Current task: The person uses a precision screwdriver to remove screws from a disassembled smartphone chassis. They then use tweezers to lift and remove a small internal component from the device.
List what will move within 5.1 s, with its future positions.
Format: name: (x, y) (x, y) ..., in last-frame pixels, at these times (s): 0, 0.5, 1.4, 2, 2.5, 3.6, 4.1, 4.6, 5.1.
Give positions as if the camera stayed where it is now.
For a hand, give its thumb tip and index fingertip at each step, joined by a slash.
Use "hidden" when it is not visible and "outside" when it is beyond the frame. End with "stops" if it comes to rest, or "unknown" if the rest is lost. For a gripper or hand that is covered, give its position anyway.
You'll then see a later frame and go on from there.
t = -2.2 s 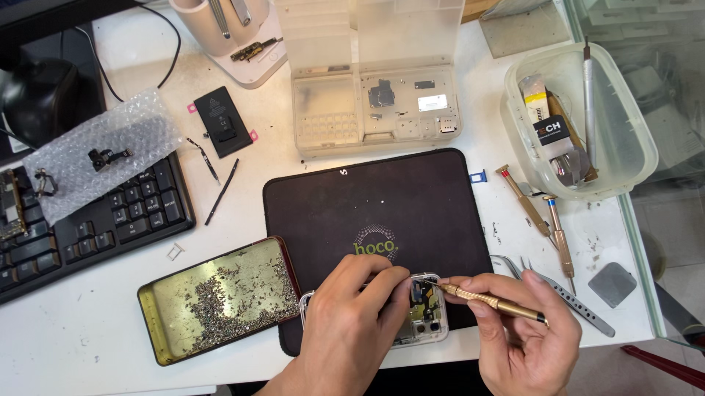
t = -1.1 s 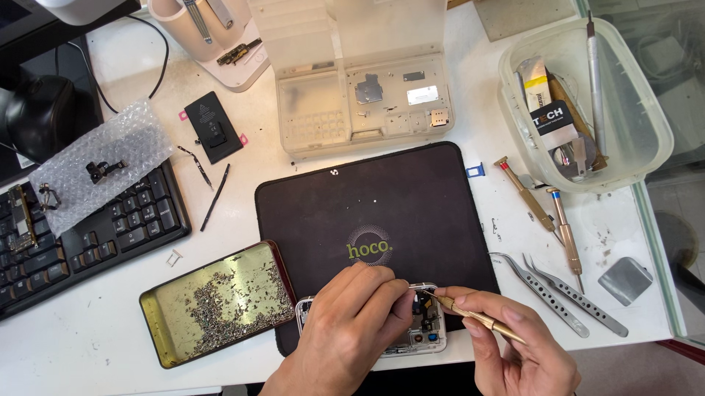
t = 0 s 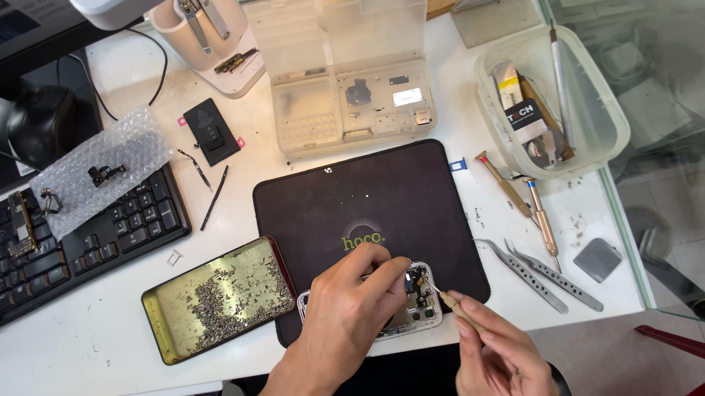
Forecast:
gold precision screwdriver: (463, 315) (444, 322) (427, 303) (426, 299) (433, 316) (437, 319) stops
right hand: (458, 322)/(489, 320) (433, 314)/(449, 315) (423, 311)/(433, 308) (423, 308)/(432, 299) (422, 306)/(442, 297) (425, 310)/(445, 292) (423, 308)/(442, 295) (430, 307)/(449, 297) (427, 309)/(444, 295)

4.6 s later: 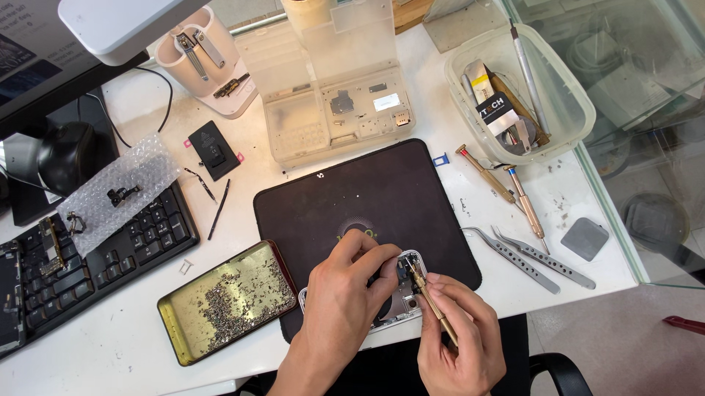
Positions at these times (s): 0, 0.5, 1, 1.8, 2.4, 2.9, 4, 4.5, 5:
gold precision screwdriver: (433, 307) (432, 305) (437, 302) (484, 239) stops
curved steel tweezers: (546, 260) (546, 260) (546, 260) (499, 234) (524, 245) (523, 237) (584, 240) (456, 281) (437, 273)
left hand: (396, 267)/(395, 253) (396, 267)/(395, 253) (396, 266)/(395, 252) (384, 259)/(384, 249) (383, 258)/(383, 247) (382, 260)/(382, 249) (383, 261)/(384, 246) (387, 264)/(384, 252) (388, 266)/(383, 250)
right hand: (421, 295)/(435, 282) (417, 297)/(429, 281) (421, 293)/(435, 278) (511, 247)/(513, 230) (492, 240)/(499, 224) (500, 276)/(511, 267) (567, 236)/(571, 228) (445, 291)/(433, 257) (441, 277)/(427, 257)

